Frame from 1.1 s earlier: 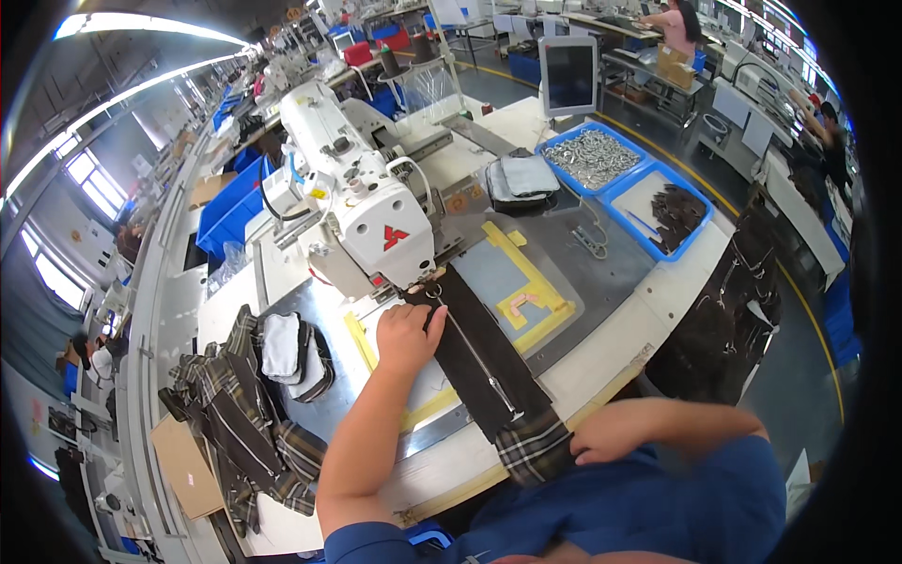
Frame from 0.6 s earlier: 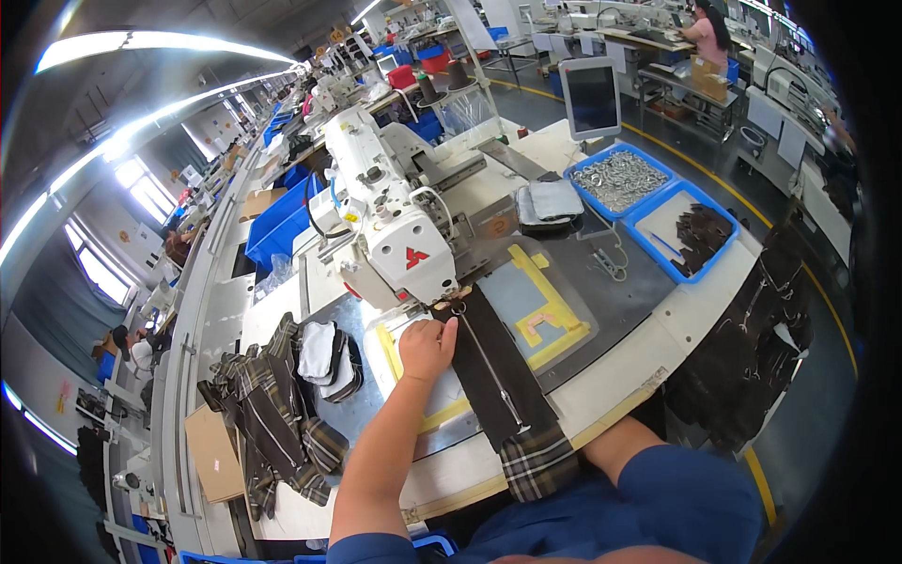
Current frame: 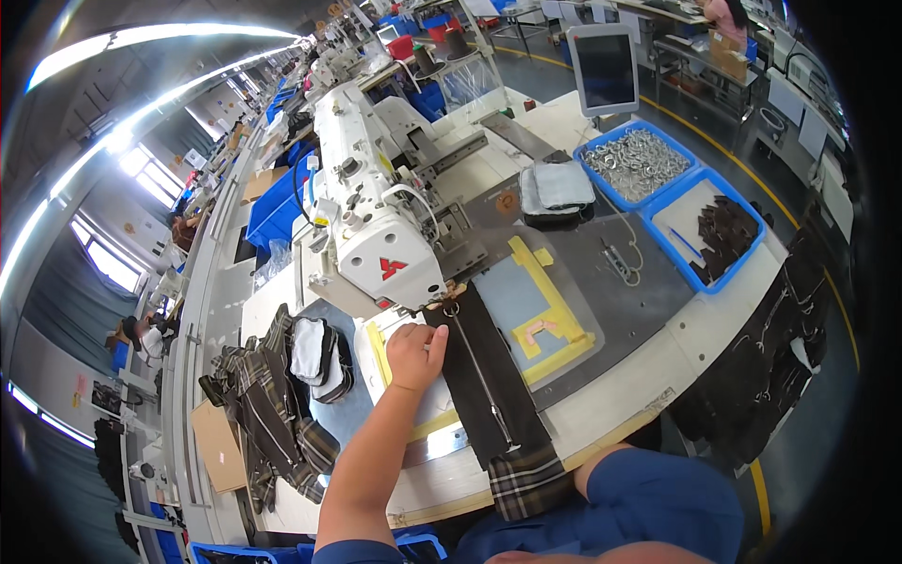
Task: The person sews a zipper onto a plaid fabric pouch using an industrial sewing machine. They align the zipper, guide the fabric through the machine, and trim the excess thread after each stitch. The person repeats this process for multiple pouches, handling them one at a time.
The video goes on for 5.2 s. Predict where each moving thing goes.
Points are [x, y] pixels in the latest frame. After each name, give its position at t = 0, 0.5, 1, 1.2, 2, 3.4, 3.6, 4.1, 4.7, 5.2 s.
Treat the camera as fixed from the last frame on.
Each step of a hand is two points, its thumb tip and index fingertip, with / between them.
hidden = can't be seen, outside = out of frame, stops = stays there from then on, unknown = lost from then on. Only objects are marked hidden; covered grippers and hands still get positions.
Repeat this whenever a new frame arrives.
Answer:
thread snips on a cord: [615, 261] [615, 261] [615, 261] [615, 261] [615, 261] [624, 250] [620, 256] [499, 160] [379, 132] [357, 134]
round metal bobbin case: hidden hidden hidden hidden [482, 352] [527, 325] stops
empty metal bobbin: hidden hidden hidden hidden [470, 356] [454, 342] [452, 343] [450, 342] [455, 341] [459, 343]
left hand: [443, 328]/[433, 341] [443, 328]/[433, 341] [447, 327]/[435, 338] [449, 323]/[439, 334] [462, 339]/[488, 337] [464, 343]/[460, 332] [463, 344]/[458, 332] [463, 343]/[458, 332] [468, 344]/[461, 333] [472, 345]/[465, 335]

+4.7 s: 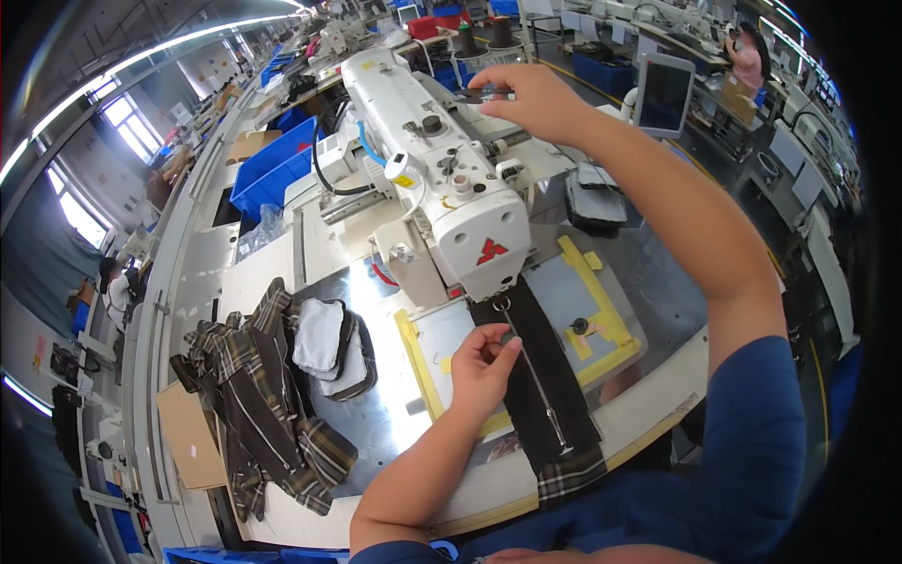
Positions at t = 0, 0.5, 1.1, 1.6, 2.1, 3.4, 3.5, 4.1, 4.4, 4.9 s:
thread snips on a cord: [482, 94] [432, 93] [429, 87] [433, 76] [604, 238] [588, 274] [588, 275] [594, 285] [599, 359] [594, 292]
empty metal bobbin: [507, 337] [511, 339] [516, 343] [513, 339] [463, 313] [419, 120] [420, 121] [456, 115] stops
bobbin wound with dark thread: [430, 123] [430, 123] [430, 123] [529, 179] [600, 230] [584, 265] [584, 266] [588, 270] [583, 337] [551, 335]
left hand: [517, 341]/[508, 329] [520, 342]/[511, 331] [525, 344]/[514, 333] [522, 342]/[513, 328] [455, 322]/[435, 298] [408, 119]/[406, 121] [408, 120]/[406, 122] [430, 105]/[400, 99] [579, 346]/[566, 315] [552, 345]/[550, 328]
right hand: [485, 109]/[478, 87] [445, 108]/[431, 92] [426, 108]/[428, 101] [427, 88]/[434, 78] [590, 248]/[595, 224] [581, 282]/[578, 262] [581, 282]/[578, 262] [588, 292]/[582, 268] [585, 347]/[580, 328] [584, 312]/[587, 275]

